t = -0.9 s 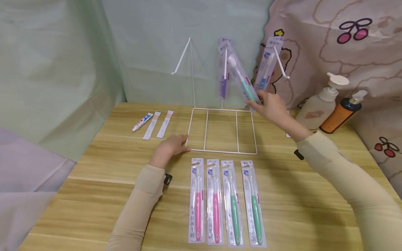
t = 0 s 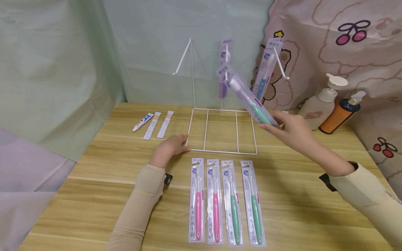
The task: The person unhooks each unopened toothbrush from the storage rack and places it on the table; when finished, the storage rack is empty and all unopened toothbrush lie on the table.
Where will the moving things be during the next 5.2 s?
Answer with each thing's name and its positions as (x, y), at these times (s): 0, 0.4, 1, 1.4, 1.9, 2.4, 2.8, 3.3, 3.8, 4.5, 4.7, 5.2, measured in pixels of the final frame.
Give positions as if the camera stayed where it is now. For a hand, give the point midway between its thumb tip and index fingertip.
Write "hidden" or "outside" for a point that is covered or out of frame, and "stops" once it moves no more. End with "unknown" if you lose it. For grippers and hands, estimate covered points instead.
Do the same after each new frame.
green toothbrush in packaging: (247, 98) (249, 107) (249, 114) (269, 142) (281, 177) (278, 200) (277, 201) (277, 201) (274, 201) stops
right hand: (257, 123) (260, 136) (259, 147) (270, 170) (279, 199) (277, 218) (275, 220) (276, 223) (277, 224) (262, 148) (251, 131) (229, 105)

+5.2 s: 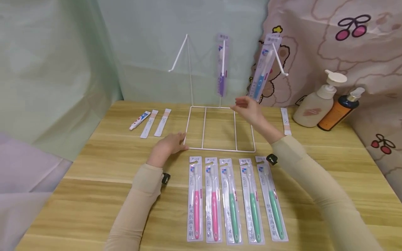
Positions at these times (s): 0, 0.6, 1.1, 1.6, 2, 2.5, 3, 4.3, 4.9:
purple toothbrush in packaging: (222, 66) (222, 65) (226, 69) (233, 77) (238, 87) (243, 104) (249, 115) (297, 196) (293, 200)
right hand: (227, 103) (214, 80) (221, 86) (233, 98) (242, 109) (251, 127) (260, 142) (292, 204) (296, 216)

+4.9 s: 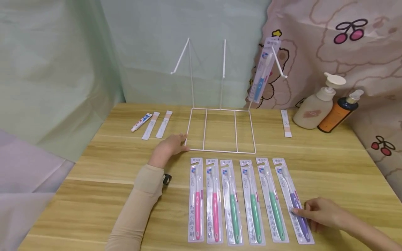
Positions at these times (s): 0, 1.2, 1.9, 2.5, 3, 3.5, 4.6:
blue toothbrush in packaging: (264, 70) (264, 70) (264, 70) (265, 74) (271, 90) (276, 103) (302, 121)
right hand: (297, 216) (282, 119) (258, 80) (254, 87) (260, 103) (263, 118) (291, 139)

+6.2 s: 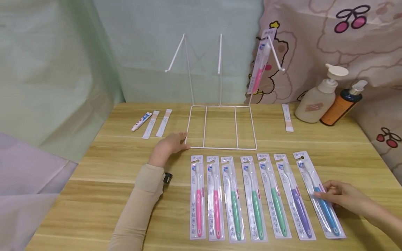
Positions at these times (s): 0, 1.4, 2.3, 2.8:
right hand: (313, 195) (304, 152) (264, 88) unknown

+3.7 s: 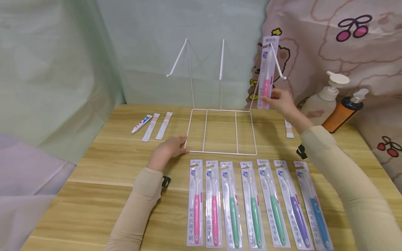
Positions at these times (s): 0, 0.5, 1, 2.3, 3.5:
pink toothbrush in packaging: (268, 73) (268, 80) (272, 90) (283, 112) (309, 125)
right hand: (257, 94) (255, 104) (260, 115) (275, 145) (296, 160)

